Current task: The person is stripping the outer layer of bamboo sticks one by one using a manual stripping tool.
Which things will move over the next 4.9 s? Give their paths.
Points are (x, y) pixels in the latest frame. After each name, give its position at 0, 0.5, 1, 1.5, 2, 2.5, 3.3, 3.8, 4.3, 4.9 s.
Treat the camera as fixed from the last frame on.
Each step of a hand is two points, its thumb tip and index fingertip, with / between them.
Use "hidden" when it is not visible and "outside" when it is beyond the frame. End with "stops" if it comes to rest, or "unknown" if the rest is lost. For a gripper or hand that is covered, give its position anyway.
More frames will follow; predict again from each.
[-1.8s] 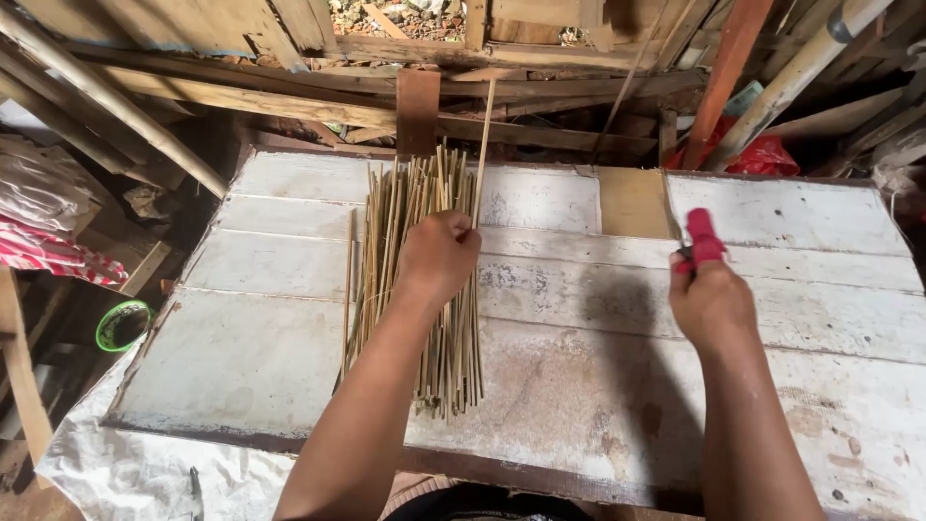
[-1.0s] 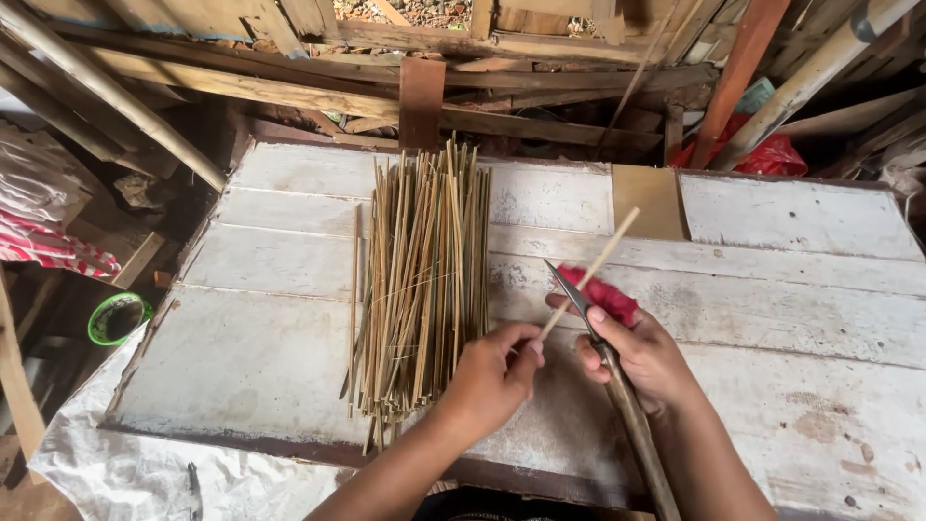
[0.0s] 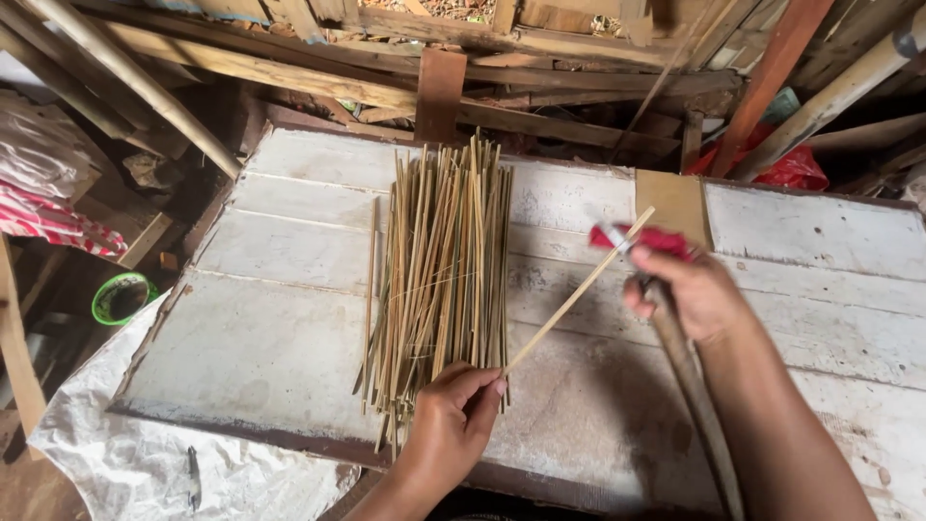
long-handled knife: (677, 350) (582, 425) (718, 309) (640, 388) (593, 415) (724, 325) (708, 359) (681, 370) (591, 419) (587, 422)
left hand: (501, 387)/(509, 375) (498, 375)/(513, 364) (487, 400)/(502, 392) (497, 382)/(506, 370) (499, 361)/(512, 342) (488, 393)/(501, 375) (489, 395)/(496, 381) (491, 400)/(501, 382) (501, 370)/(508, 348) (499, 366)/(502, 348)
right hand: (631, 251)/(602, 242) (525, 365)/(505, 348) (711, 196)/(687, 167) (574, 302)/(544, 291) (532, 346)/(514, 315) (716, 215)/(712, 190) (677, 256)/(668, 211) (638, 280)/(599, 265) (532, 357)/(527, 357) (529, 364)/(497, 333)

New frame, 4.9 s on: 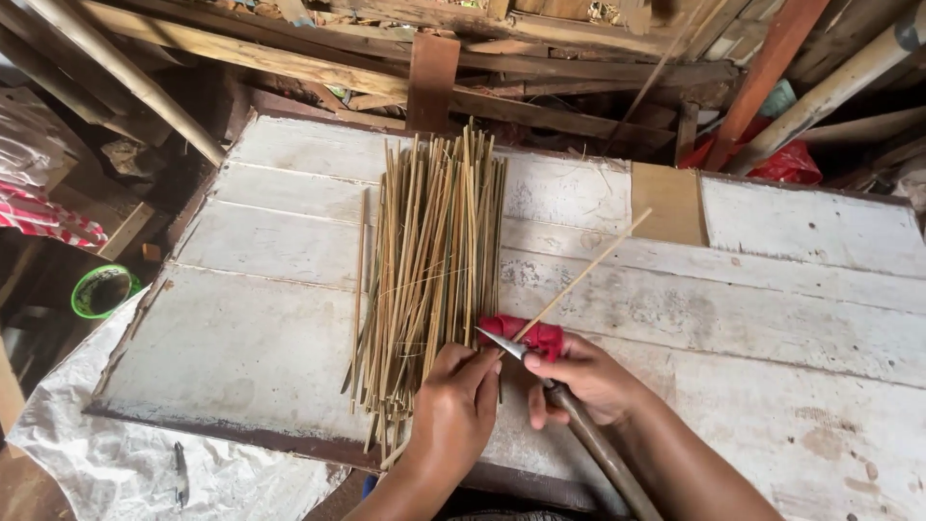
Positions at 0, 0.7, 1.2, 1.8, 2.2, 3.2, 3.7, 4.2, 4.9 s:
long-handled knife: (583, 426) (592, 417) (715, 334) (677, 378) (588, 428) (638, 396) (590, 425) (706, 328) (658, 382)
thin bamboo stick: (518, 337) (516, 337) (511, 342) (527, 366) (527, 359) (516, 367) (518, 346) (499, 364) (512, 362)
left hand: (493, 367)/(496, 348) (496, 355)/(493, 350) (482, 382)/(485, 353) (512, 402)/(527, 385) (510, 397)/(525, 376) (500, 403)/(509, 381) (493, 380)/(500, 357) (471, 404)/(477, 377) (490, 400)/(498, 374)
right hand: (525, 366)/(491, 333) (534, 350)/(518, 322) (702, 223)/(662, 193) (610, 284)/(572, 263) (537, 360)/(514, 375) (568, 309)/(555, 330) (524, 365)/(522, 363) (683, 207)/(650, 197) (594, 289)/(555, 283)

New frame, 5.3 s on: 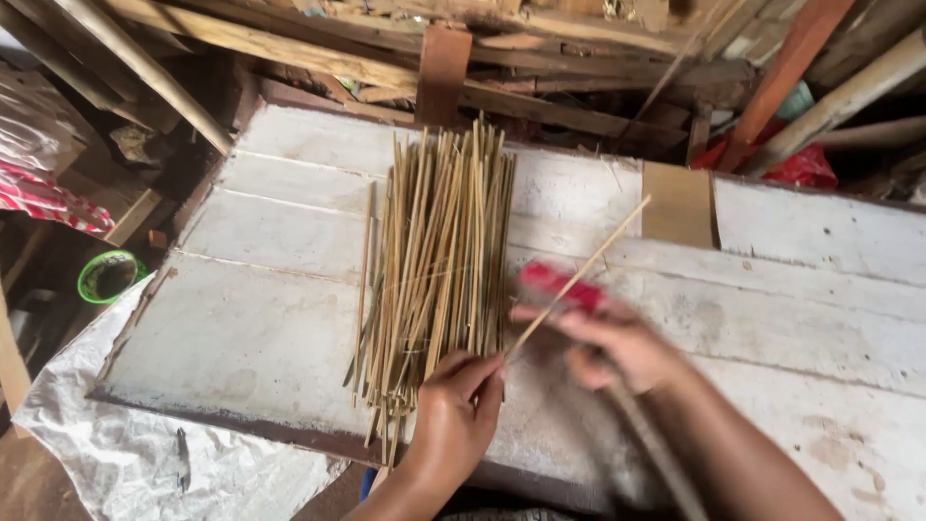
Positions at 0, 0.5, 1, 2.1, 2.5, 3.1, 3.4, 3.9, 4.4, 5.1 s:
long-handled knife: (634, 414) (720, 324) (635, 394) (623, 435) (667, 384) (610, 416) (683, 361) (591, 430) (676, 375) (647, 397)
thin bamboo stick: (519, 343) (507, 349) (514, 357) (508, 354) (498, 366) (499, 358) (501, 368) (500, 351) (490, 368) (480, 258)
left hand: (500, 374)/(505, 352) (481, 388)/(487, 367) (489, 390)/(497, 370) (486, 384)/(488, 361) (468, 401)/(476, 372) (477, 385)/(484, 357) (478, 399)/(483, 372) (487, 370)/(479, 359) (462, 402)/(457, 377) (512, 276)/(510, 271)
right hand: (559, 320)/(527, 269) (694, 212)/(667, 183) (570, 309)/(555, 312) (547, 339)/(516, 293) (614, 281)/(574, 264) (542, 339)/(529, 335) (643, 255)/(609, 230) (520, 347)/(512, 350) (631, 269)/(595, 267) (629, 288)/(589, 287)

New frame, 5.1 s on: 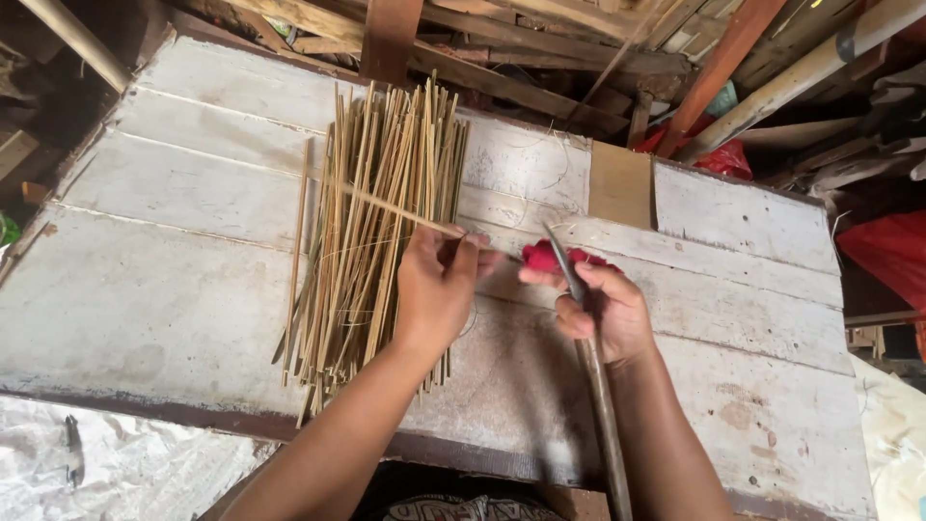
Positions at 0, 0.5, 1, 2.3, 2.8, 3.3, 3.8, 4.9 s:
long-handled knife: (593, 369) (627, 353) (533, 415) (580, 394) (659, 317) (562, 395) (565, 397) (643, 307)
thin bamboo stick: (434, 226) (492, 260) (473, 323) (455, 335) (452, 362) (458, 348) (452, 339) (458, 348)
left hand: (468, 247)/(465, 241) (388, 283)/(412, 275) (446, 354)/(456, 336) (431, 373)/(444, 368) (426, 400)/(440, 391) (434, 384)/(452, 374) (430, 384)/(447, 349) (425, 398)/(445, 364)
right hand: (582, 262)/(543, 261) (609, 262)/(604, 251) (476, 341)/(475, 343) (518, 291)/(503, 232) (646, 190)/(614, 182) (500, 317)/(494, 320) (494, 315)/(464, 268) (622, 189)/(609, 168)

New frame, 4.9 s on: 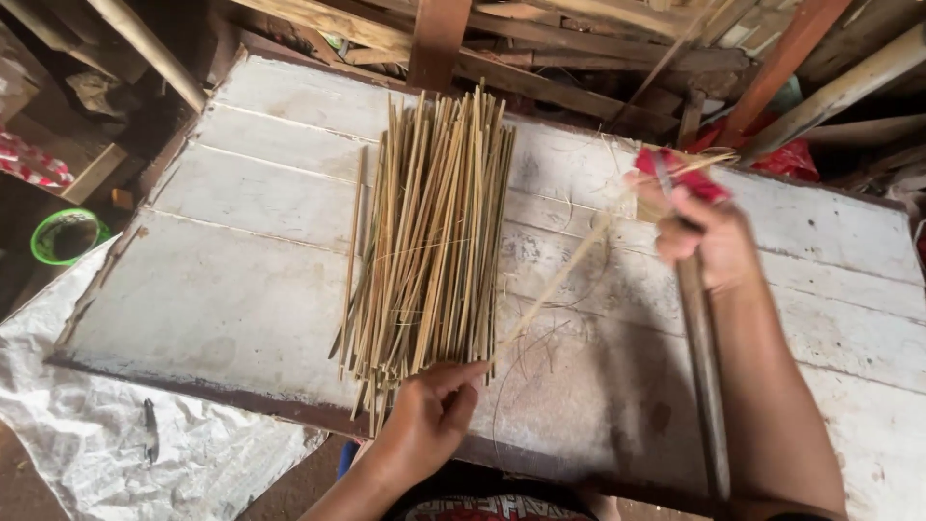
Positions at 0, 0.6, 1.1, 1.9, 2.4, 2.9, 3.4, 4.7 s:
long-handled knife: (696, 311) (675, 338) (717, 284) (664, 379) (710, 328) (628, 368) (583, 412) (646, 370)
thin bamboo stick: (503, 347) (503, 354) (481, 357) (499, 340) (503, 356) (502, 336) (512, 324) (512, 328)
left hand: (472, 395)/(491, 363) (475, 391)/(490, 371) (454, 395)/(469, 373) (478, 379)/(486, 355) (474, 395)/(485, 377) (478, 363)/(484, 349) (484, 347)/(489, 340) (507, 347)/(493, 312)
right hand: (675, 191)/(661, 170) (622, 237)/(590, 214) (717, 161)/(690, 140) (608, 269)/(595, 219) (682, 201)/(646, 192) (565, 285)/(531, 268) (516, 340)/(500, 340) (604, 269)/(568, 254)

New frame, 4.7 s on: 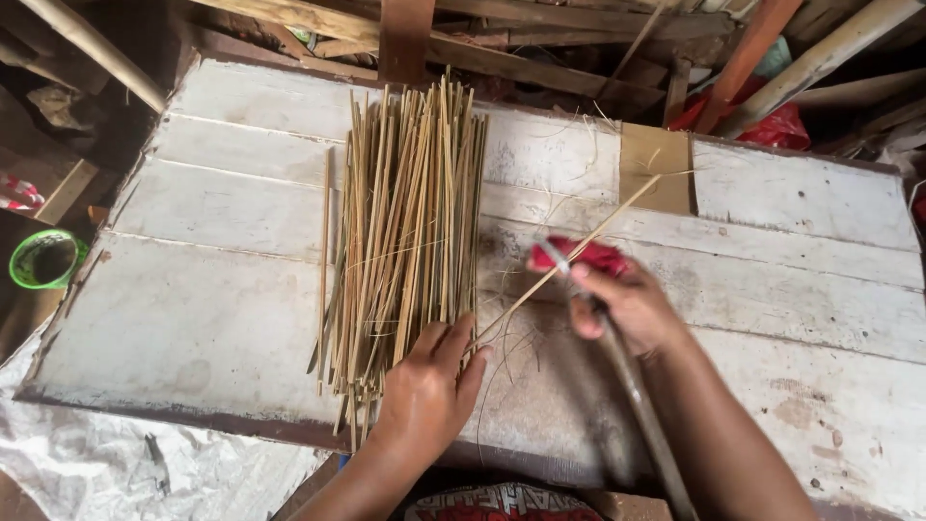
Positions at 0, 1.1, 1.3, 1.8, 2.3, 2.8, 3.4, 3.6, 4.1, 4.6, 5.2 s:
long-handled knife: (625, 369) (676, 337) (556, 412) (676, 318) (645, 352) (595, 382) (578, 389) (649, 359) (669, 340) (629, 361) (589, 414)
thin bamboo stick: (488, 331) (477, 327) (488, 323) (462, 334) (466, 340) (474, 328) (472, 326) (458, 345) (428, 322) (453, 334) (422, 382)
left hand: (484, 352)/(468, 315) (452, 352)/(458, 342) (468, 344)/(474, 338) (440, 359)/(442, 346) (444, 364)/(446, 351) (458, 339)/(461, 342) (457, 331)/(461, 338) (435, 361)/(435, 363) (396, 327)/(411, 339) (423, 333)/(434, 345) (473, 345)/(474, 344)
right hand: (576, 266)/(540, 251) (638, 214)/(617, 183) (497, 338)/(471, 333) (660, 200)/(655, 198) (591, 244)/(558, 223) (530, 296)/(502, 278) (515, 309)/(504, 304) (605, 251)/(572, 253) (651, 221)/(624, 184) (588, 265)/(556, 256) (528, 314)/(499, 268)

